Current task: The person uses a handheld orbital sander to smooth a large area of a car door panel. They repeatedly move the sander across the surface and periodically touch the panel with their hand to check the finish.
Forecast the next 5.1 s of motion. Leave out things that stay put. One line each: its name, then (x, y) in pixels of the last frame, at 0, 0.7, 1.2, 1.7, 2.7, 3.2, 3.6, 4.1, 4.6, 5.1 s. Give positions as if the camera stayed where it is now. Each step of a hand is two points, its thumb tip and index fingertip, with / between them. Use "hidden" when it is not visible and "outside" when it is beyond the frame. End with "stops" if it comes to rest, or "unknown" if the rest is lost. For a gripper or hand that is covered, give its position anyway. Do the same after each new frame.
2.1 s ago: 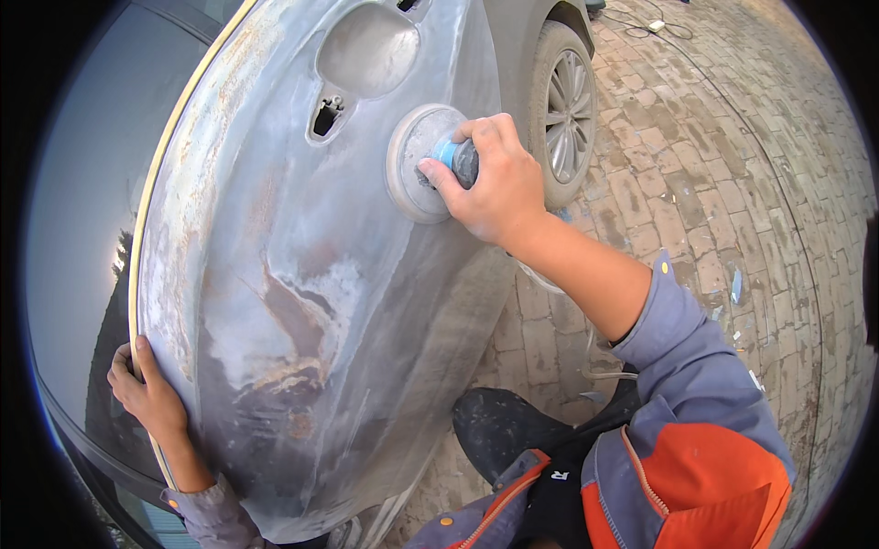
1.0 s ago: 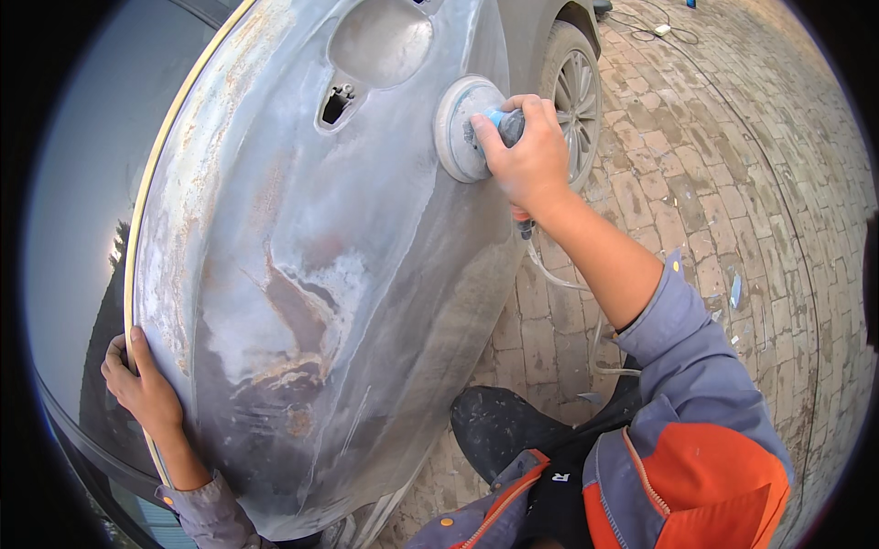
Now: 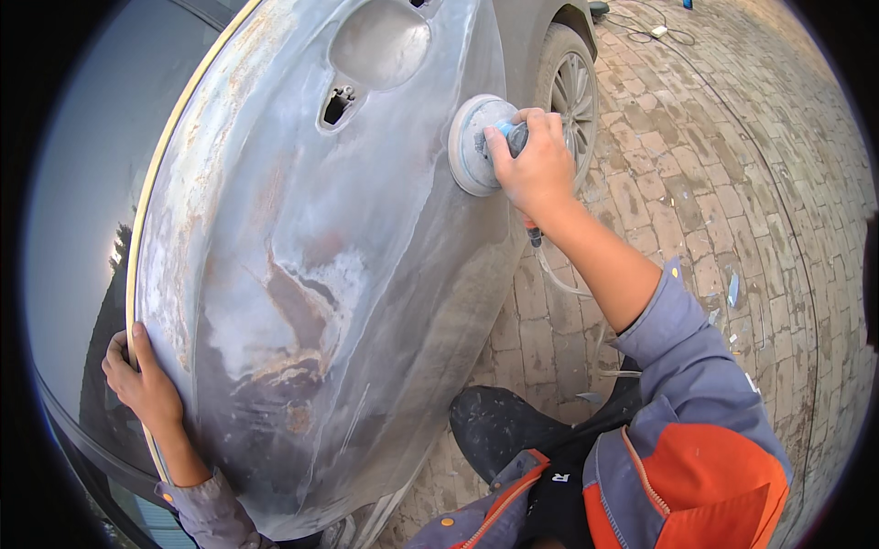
blue and grey orbital sander: (493, 143) (479, 154) (571, 280) (568, 323) (580, 321) (515, 271) (417, 320) (369, 366) (386, 384) (395, 353)
left hand: (133, 327)/(123, 334) (134, 325)/(125, 332) (380, 262)/(334, 209) (501, 185)/(487, 129) (448, 241)/(412, 194) (526, 352)/(516, 327) (429, 355)/(463, 307) (380, 409)/(415, 343) (403, 428)/(429, 366) (406, 400)/(438, 335)
right hand: (486, 135)/(515, 121) (478, 149)/(505, 135) (562, 276)/(584, 262) (564, 324)/(575, 315) (574, 325)/(590, 305) (522, 289)/(531, 248) (421, 343)/(422, 318) (384, 384)/(362, 376) (412, 406)/(380, 404) (414, 376)/(392, 361)

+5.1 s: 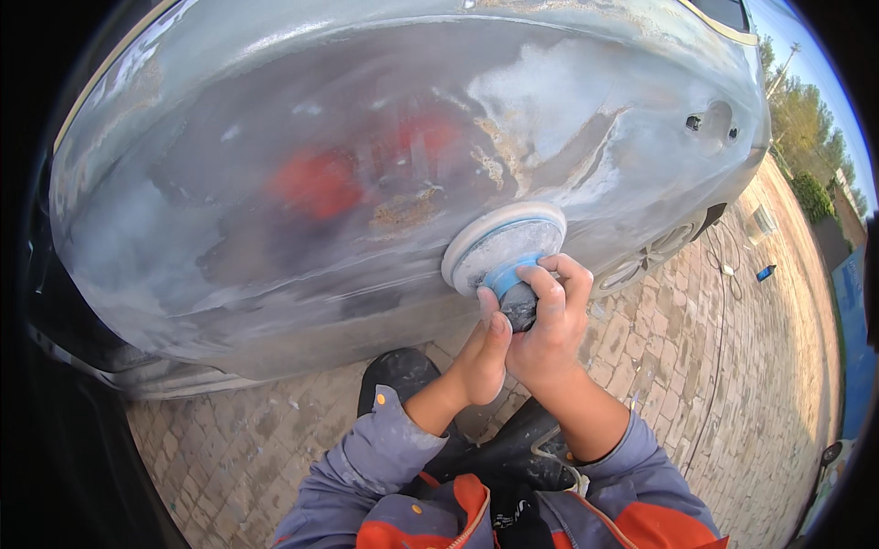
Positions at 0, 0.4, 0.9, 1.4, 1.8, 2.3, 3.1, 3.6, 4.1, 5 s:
blue and grey orbital sander: (510, 268) (513, 271) (527, 254) (533, 143) (493, 193) (497, 249) (542, 212) (596, 137) (546, 229) (567, 239)
right hand: (488, 301)/(520, 272) (496, 303)/(529, 272) (510, 284)/(547, 253) (515, 175)/(569, 127) (476, 237)/(513, 182) (480, 289)/(506, 255) (524, 255)/(559, 213) (579, 163)/(633, 130) (520, 262)/(569, 231) (534, 262)/(589, 246)

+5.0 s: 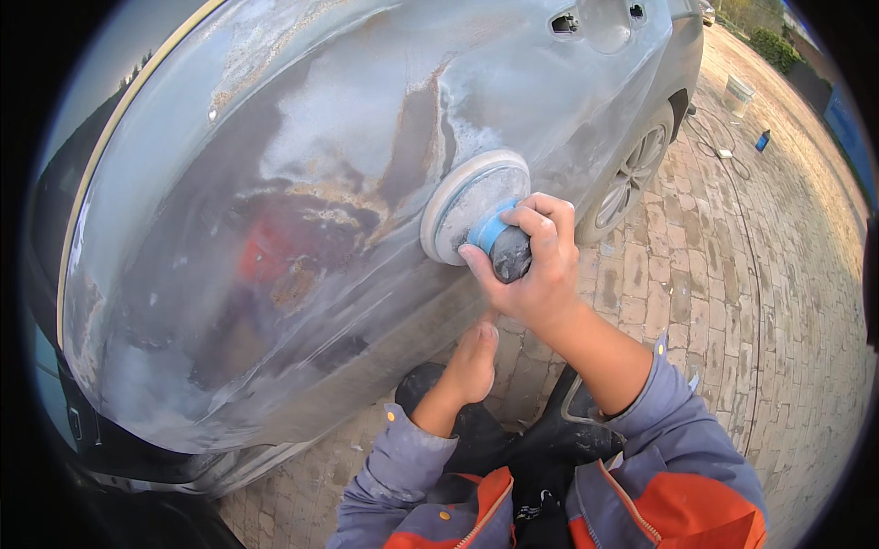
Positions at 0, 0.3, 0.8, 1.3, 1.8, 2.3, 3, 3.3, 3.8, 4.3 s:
blue and grey orbital sander: (488, 220) (480, 249) (496, 238) (566, 185) (546, 193) (545, 196) (596, 161) (594, 164) (611, 147) (606, 141)
left hand: (490, 324)/(503, 299) (466, 384)/(454, 377) (444, 383)/(438, 381) stops
right hand: (469, 255)/(508, 218) (462, 278)/(497, 245) (477, 262)/(519, 229) (543, 195)/(587, 176) (529, 210)/(575, 185) (533, 210)/(576, 186) (586, 158)/(620, 156) (585, 160)/(619, 159) (600, 143)/(636, 145) (598, 136)/(637, 133)

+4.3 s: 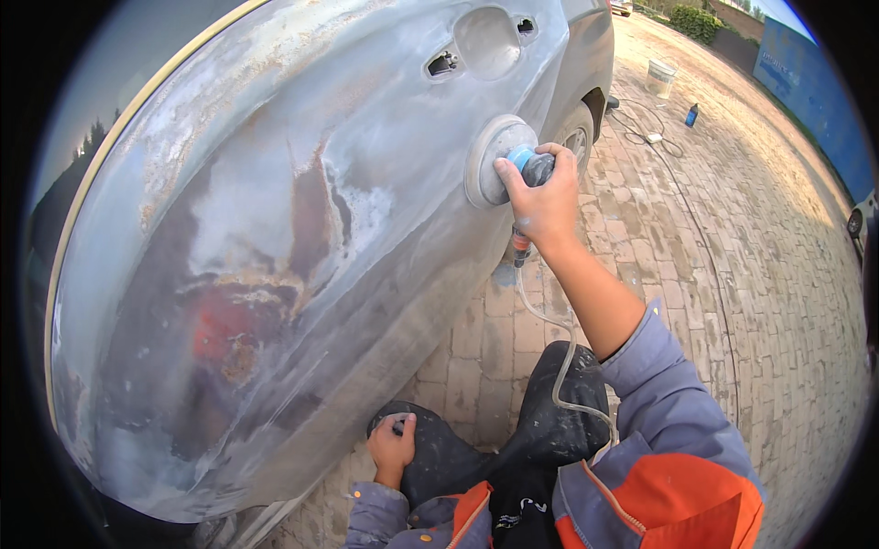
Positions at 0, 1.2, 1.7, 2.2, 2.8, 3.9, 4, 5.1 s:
blue and grey orbital sander: (512, 163) (450, 216) (443, 197) (240, 173) (199, 111) (145, 163) (145, 167) (268, 254)
left hand: (412, 416)/(405, 417) (87, 326)/(55, 298) (70, 320)/(48, 311) (78, 314)/(51, 306) (76, 302)/(51, 304) (71, 297)/(52, 303) stops
right hand: (503, 161)/(543, 147) (436, 235)/(477, 203) (430, 210)/(468, 173) (250, 201)/(250, 129) (175, 142)/(191, 61) (129, 194)/(148, 109) (129, 194)/(147, 110) (288, 295)/(268, 253)

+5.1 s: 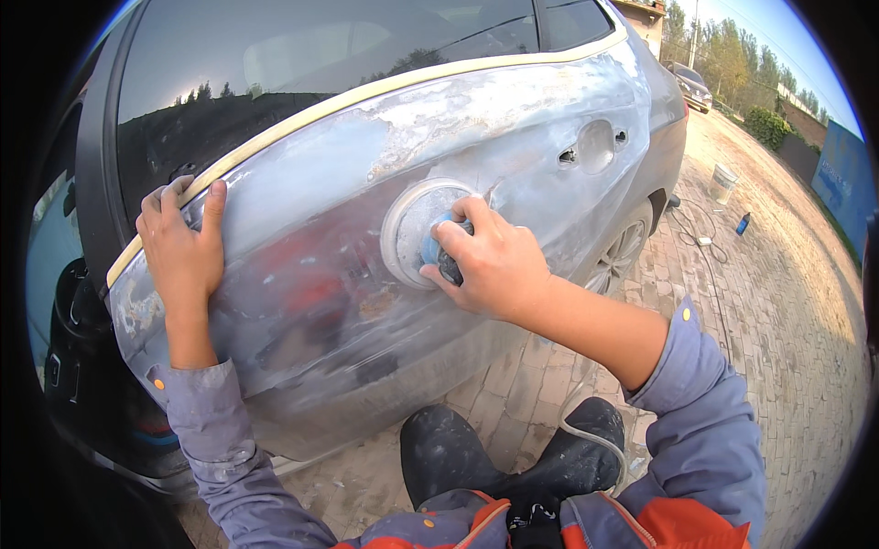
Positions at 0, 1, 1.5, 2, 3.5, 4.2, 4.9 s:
blue and grey orbital sander: (435, 237) (546, 251) (567, 242) (574, 239) (579, 239) (564, 227) (546, 243)
left hand: (219, 186)/(184, 181) (147, 183)/(129, 178) stops
right hand: (435, 270)/(441, 237) (535, 262)/(559, 251) (559, 244)/(581, 240) (570, 238)/(589, 236) (571, 235)/(592, 236) (558, 231)/(578, 225) (539, 248)/(561, 240)

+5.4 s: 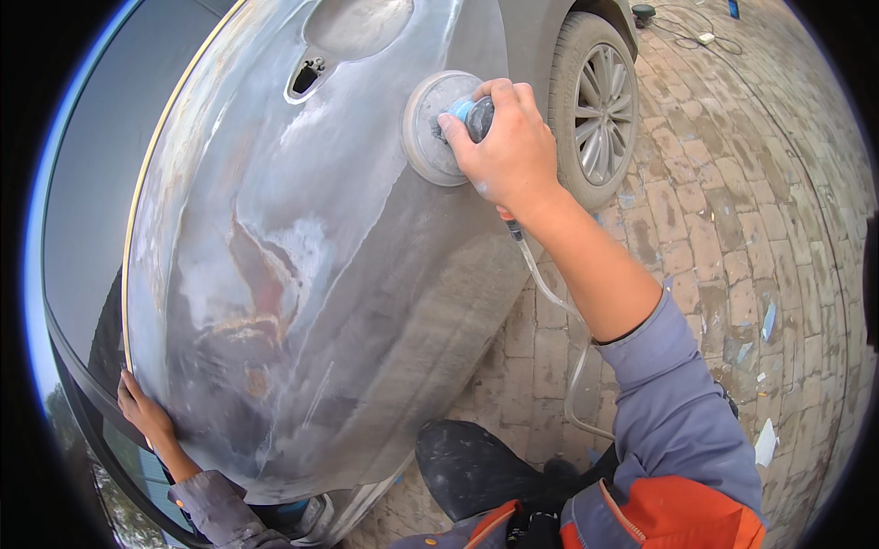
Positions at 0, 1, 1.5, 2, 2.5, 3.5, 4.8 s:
blue and grey orbital sander: (455, 124) (472, 115) (456, 118) (480, 108) (394, 154) (464, 130) (476, 96)
right hand: (445, 124)/(480, 99) (460, 114)/(496, 91) (450, 122)/(485, 96) (470, 99)/(510, 88) (390, 165)/(417, 128) (460, 129)/(493, 108) (467, 88)/(502, 73)

